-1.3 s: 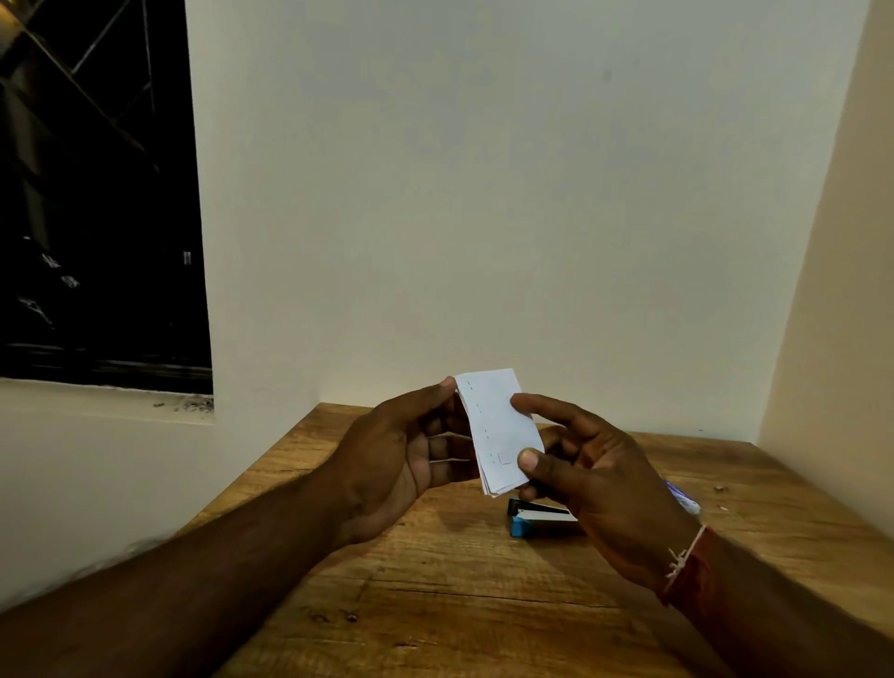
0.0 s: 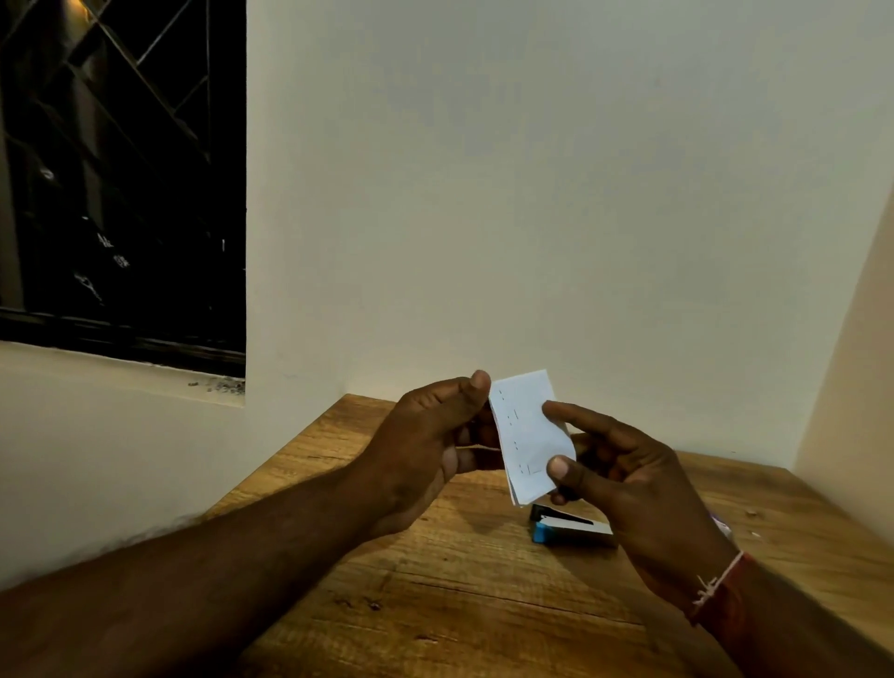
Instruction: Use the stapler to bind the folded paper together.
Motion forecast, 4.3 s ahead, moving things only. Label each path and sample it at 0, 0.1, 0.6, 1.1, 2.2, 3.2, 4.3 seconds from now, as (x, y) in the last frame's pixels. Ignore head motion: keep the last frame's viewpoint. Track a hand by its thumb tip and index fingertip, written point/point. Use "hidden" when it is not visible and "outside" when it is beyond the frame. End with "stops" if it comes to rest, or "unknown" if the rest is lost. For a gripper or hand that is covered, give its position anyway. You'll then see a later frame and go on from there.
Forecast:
folded white paper: (531, 436) (531, 437) (539, 430) (532, 438) (530, 454) (531, 454) (532, 438)
left hand: (480, 378)/(511, 403) (483, 376)/(517, 405) (497, 398)/(513, 411) (493, 402)/(511, 413) (534, 444)/(531, 450) (517, 442)/(517, 455) (517, 444)/(518, 459)
right hand: (556, 464)/(551, 402) (556, 466)/(552, 404) (559, 460)/(558, 400) (550, 464)/(553, 404) (547, 435)/(536, 446) (544, 442)/(534, 454) (547, 437)/(538, 455)

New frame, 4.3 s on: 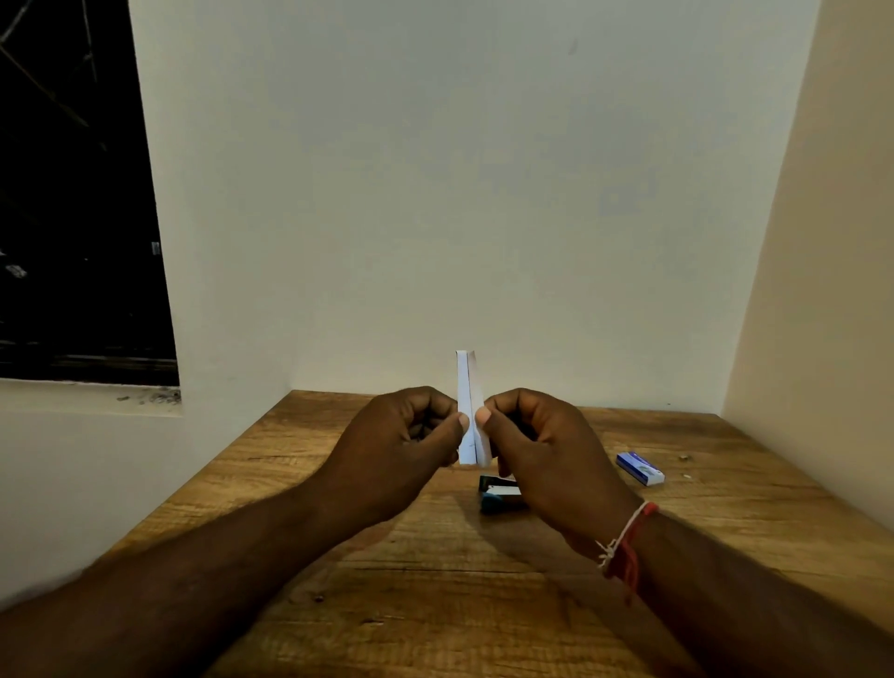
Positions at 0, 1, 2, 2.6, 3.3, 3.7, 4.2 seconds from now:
folded white paper: (471, 410) (476, 381) (449, 400) (457, 473) (475, 443) (392, 463) (396, 463)
blue and black stapler: (507, 495) (507, 495) (507, 495) (507, 495) (507, 495) (513, 505) (569, 456)
left hand: (456, 418)/(458, 433) (453, 415)/(456, 427) (403, 361)/(414, 382) (472, 404)/(479, 395) (446, 429)/(448, 414) (382, 433)/(389, 433) (386, 441)/(391, 440)
right hand: (485, 407)/(477, 426) (490, 403)/(477, 428) (487, 424)/(482, 414) (464, 420)/(465, 414) (504, 408)/(499, 383) (491, 507)/(497, 477) (569, 464)/(573, 465)

